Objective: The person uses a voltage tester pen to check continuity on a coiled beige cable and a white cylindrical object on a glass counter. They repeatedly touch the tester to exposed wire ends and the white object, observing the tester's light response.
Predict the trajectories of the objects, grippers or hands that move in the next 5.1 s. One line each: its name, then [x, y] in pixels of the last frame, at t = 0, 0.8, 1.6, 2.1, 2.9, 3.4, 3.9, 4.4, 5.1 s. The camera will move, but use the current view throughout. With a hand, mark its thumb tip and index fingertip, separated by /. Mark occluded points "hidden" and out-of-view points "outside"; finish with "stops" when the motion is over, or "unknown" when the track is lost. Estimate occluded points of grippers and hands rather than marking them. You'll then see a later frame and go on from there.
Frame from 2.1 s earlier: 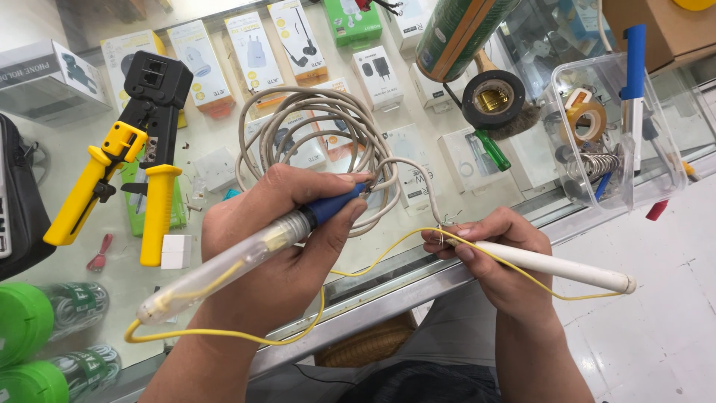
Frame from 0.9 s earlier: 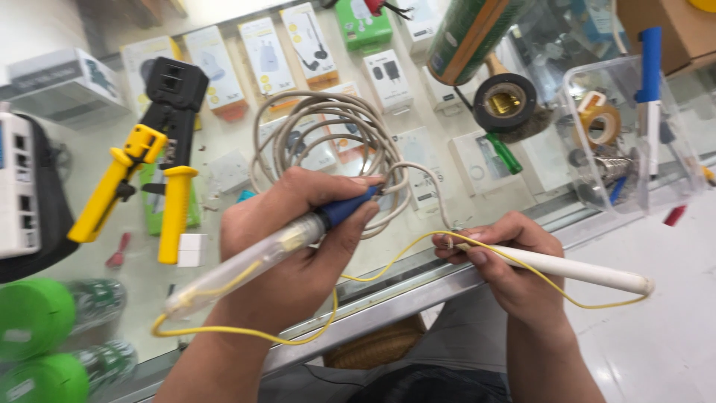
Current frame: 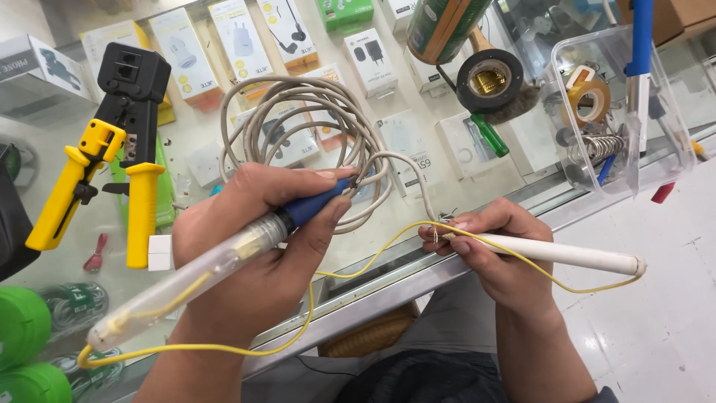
clear tester pen with blue tip: [229, 255] [314, 333] [315, 342] [322, 349] [283, 326] [287, 326] [293, 323] stops
white cylindrical probe: [553, 253] [562, 230] [564, 227] [558, 229] [551, 228] [553, 219] [552, 220] [551, 217] [545, 222]
coiled beige cable: [303, 148] [315, 149] [331, 154] [329, 154] stops
left hand: [339, 201]/[325, 187] [376, 252]/[380, 237] [402, 273]/[400, 259] [399, 266]/[395, 257] [384, 264]/[372, 256] [385, 266]/[373, 255] [386, 267]/[375, 256] [384, 264]/[376, 256] [382, 263]/[374, 255]
right hand: [458, 241]/[465, 234] [466, 225]/[474, 221] [449, 207]/[456, 210] [436, 216]/[448, 213] [442, 219]/[455, 216] [465, 221]/[469, 214] [470, 230]/[468, 220] [488, 240]/[472, 218] [467, 233]/[466, 217]

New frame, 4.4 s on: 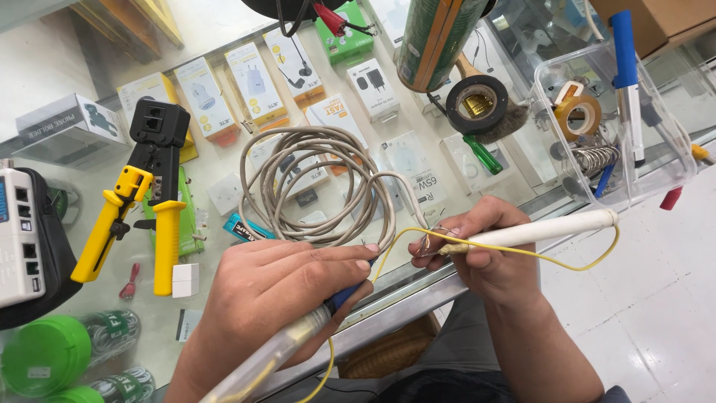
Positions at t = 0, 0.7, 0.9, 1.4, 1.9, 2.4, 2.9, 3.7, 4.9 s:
clear tester pen with blue tip: [286, 340] [286, 340] [286, 340] [285, 340] [236, 290] [221, 268] [245, 262] [261, 306] [304, 291]
white cylindrical probe: [534, 232] [529, 237] [530, 237] [530, 236] [536, 233] [487, 249] [501, 231] [505, 221] [507, 238]
coiled beige cable: [315, 187] [316, 187] [315, 187] [315, 186] [313, 193] [281, 195] [290, 189] [291, 181] [292, 184]
left hand: [367, 284]/[360, 277] [365, 284]/[358, 277] [366, 283]/[359, 276] [367, 282]/[358, 277] [343, 272]/[327, 255] [327, 261]/[311, 242] [337, 250]/[322, 229] [357, 267]/[347, 255] [381, 254]/[370, 252]
right hand: [474, 257]/[462, 236] [456, 250]/[456, 235] [453, 248]/[455, 234] [454, 247]/[456, 234] [453, 236]/[452, 221] [383, 257]/[404, 230] [390, 227]/[419, 214] [399, 215]/[428, 207] [396, 237]/[430, 219]

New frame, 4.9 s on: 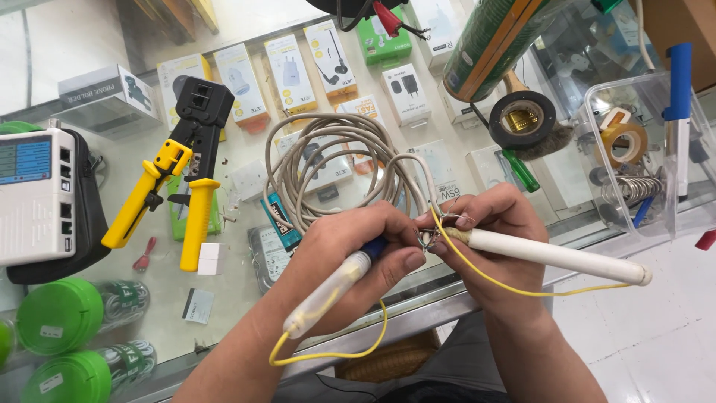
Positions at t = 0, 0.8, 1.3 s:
clear tester pen with blue tip: [339, 282] [338, 319] [384, 342]
white cylindrical probe: [549, 255] [557, 241] [560, 236]
left hand: [421, 255]/[408, 251] [396, 254]/[387, 251] [433, 269]/[425, 265]
right hand: [432, 240]/[468, 227] [442, 228]/[474, 216] [448, 226]/[478, 211]

